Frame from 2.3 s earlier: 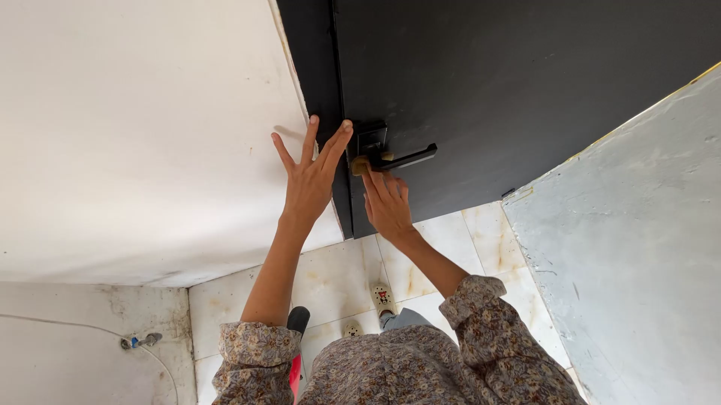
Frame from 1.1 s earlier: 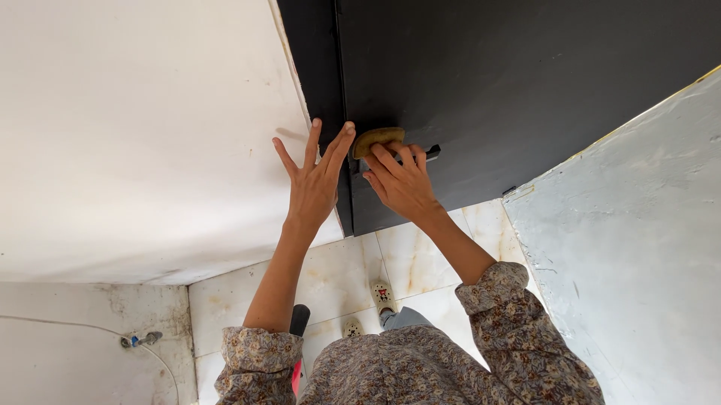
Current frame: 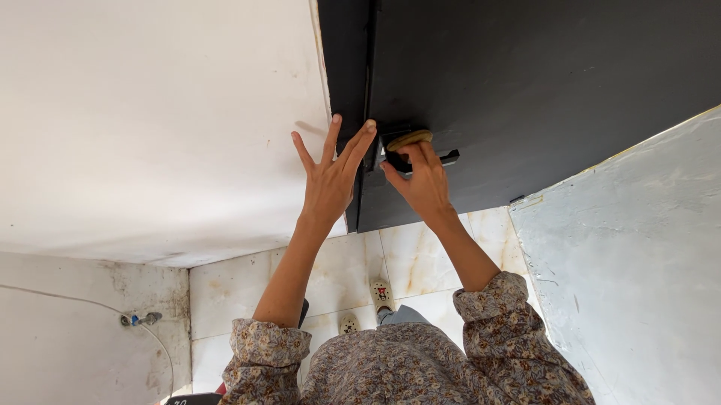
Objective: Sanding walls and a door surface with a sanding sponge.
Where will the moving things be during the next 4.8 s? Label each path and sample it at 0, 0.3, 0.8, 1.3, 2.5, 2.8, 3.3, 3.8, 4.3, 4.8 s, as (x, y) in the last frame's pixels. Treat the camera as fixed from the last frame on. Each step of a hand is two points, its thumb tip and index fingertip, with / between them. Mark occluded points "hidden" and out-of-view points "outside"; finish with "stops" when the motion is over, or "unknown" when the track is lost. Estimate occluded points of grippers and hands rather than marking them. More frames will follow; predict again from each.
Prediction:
round olive-yellow sanding sponge: (409, 141) (415, 147) (420, 141) (372, 184) (421, 181) (406, 167) (373, 192) (347, 190) (359, 194) (421, 156)
left hand: (335, 163)/(372, 126) (341, 163)/(373, 126) (342, 165)/(373, 128) (332, 189)/(362, 154) (348, 201)/(367, 166) (344, 208)/(363, 172) (332, 228)/(338, 195) (316, 245)/(314, 213) (327, 249)/(324, 219) (351, 241)/(353, 210)
right hand: (384, 165)/(400, 152) (385, 171)/(405, 161) (414, 152)/(427, 137) (389, 193)/(373, 179) (414, 187)/(420, 184) (397, 182)/(398, 175) (365, 201)/(366, 196) (344, 195)/(346, 190) (359, 197)/(363, 192) (406, 178)/(412, 164)

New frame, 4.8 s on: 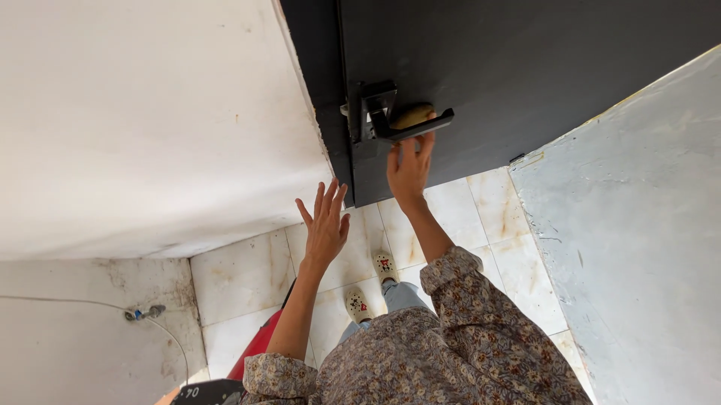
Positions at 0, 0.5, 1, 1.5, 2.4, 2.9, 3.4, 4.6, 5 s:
round olive-yellow sanding sponge: (412, 118) (406, 136) (482, 77) outside outside outside hidden (572, 1) (562, 68)
left hand: (345, 217)/(343, 184) (377, 191)/(391, 163) (397, 158)/(401, 122) (412, 111)/(413, 63) (452, 71)/(456, 14) (416, 70)/(386, 14) (513, 19)/outside (467, 90)/(471, 27) (474, 114)/(490, 59)
right hand: (398, 144)/(402, 128) (404, 146)/(407, 141) (473, 91)/(478, 91) outside outside outside outside (540, 44)/(560, 24) (583, 93)/(595, 82)

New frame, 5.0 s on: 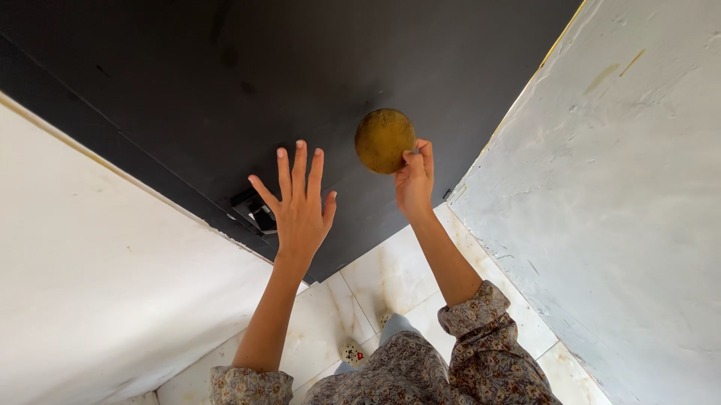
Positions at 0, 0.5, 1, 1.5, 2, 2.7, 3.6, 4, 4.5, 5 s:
round olive-yellow sanding sponge: (385, 141) (395, 75) (389, 114) (490, 38) outside outside outside outside outside (549, 18)
left hand: (330, 191)/(317, 153) (355, 172)/(348, 135) (362, 169)/(353, 131) (376, 160)/(372, 120) (387, 150)/(373, 115) (423, 106)/(429, 66) (451, 82)/(455, 32) (447, 82)/(456, 32) (446, 86)/(456, 35) (440, 95)/(450, 47)
right hand: (409, 153)/(412, 144) (390, 105)/(386, 101) (382, 130)/(378, 118) (472, 63)/(479, 44) (476, 27)/outside outside outside outside (562, 2)/outside (522, 41)/(540, 12)

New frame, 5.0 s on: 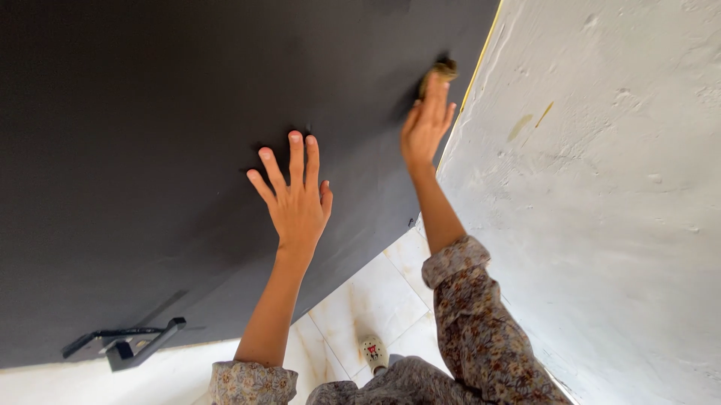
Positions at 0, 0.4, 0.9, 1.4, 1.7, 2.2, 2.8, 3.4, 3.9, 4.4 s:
round olive-yellow sanding sponge: (439, 78) (420, 131) (354, 150) (292, 221) (248, 282) (168, 355) (187, 364) (196, 350) (138, 356) (233, 343)
left hand: (322, 181)/(311, 139) (311, 222)/(296, 187) (288, 264)/(267, 232) (269, 322)/(240, 293) (246, 372)/(210, 347) outside outside outside outside outside
right hand: (417, 102)/(429, 72) (413, 147)/(418, 125) (353, 174)/(346, 152) (291, 235)/(280, 231) (251, 292)/(240, 290) (173, 365)/(161, 366) (194, 360)/(188, 356) (206, 361)/(194, 350) (153, 363)/(126, 354) (240, 357)/(231, 340)

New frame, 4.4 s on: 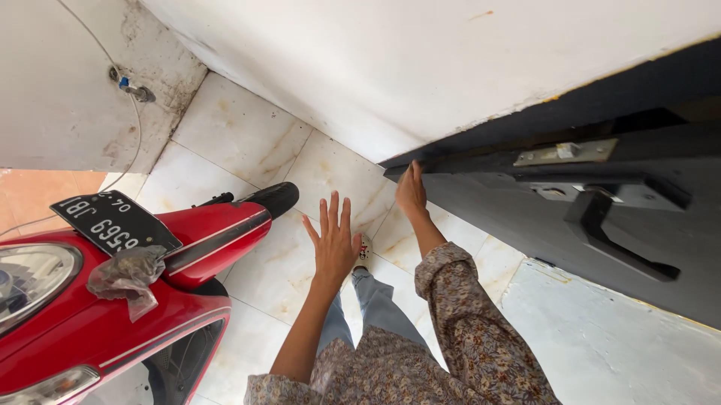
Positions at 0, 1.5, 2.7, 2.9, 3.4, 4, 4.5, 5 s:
round olive-yellow sanding sponge: (412, 165) (434, 87) outside (463, 22) (367, 140) outside (364, 54) outside
left hand: (358, 236)/(346, 199) (318, 217)/(304, 173) (314, 190)/(303, 140) (309, 192)/(299, 141) (292, 200)/(279, 153) (269, 180)/(246, 128) (261, 178)/(234, 127) (256, 160)/(228, 106)
right hand: (402, 180)/(413, 161) (424, 106)/(417, 87) outside (432, 42)/(421, 6) (364, 148)/(359, 135) outside (354, 84)/(344, 61) (308, 28)/(296, 1)

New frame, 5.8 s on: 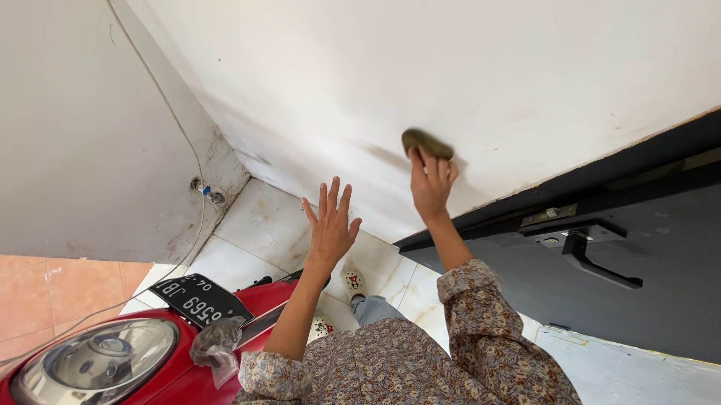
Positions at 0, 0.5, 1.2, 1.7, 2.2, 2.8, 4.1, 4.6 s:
round olive-yellow sanding sponge: (427, 145) (381, 163) outside (449, 61) (389, 186) (422, 61) (363, 143) (332, 153)
left hand: (358, 221)/(348, 185) (351, 220)/(338, 185) (351, 191)/(338, 151) (352, 201)/(340, 164) (341, 231)/(329, 196) (338, 221)/(324, 185) (326, 229)/(310, 195) (316, 221)/(297, 190)
right hand: (411, 157)/(413, 147) (393, 173)/(392, 164) (517, 43)/(511, 43) (433, 87)/(434, 107) (385, 198)/(384, 198) (438, 81)/(437, 85) (368, 163)/(366, 163) (347, 161)/(345, 159)

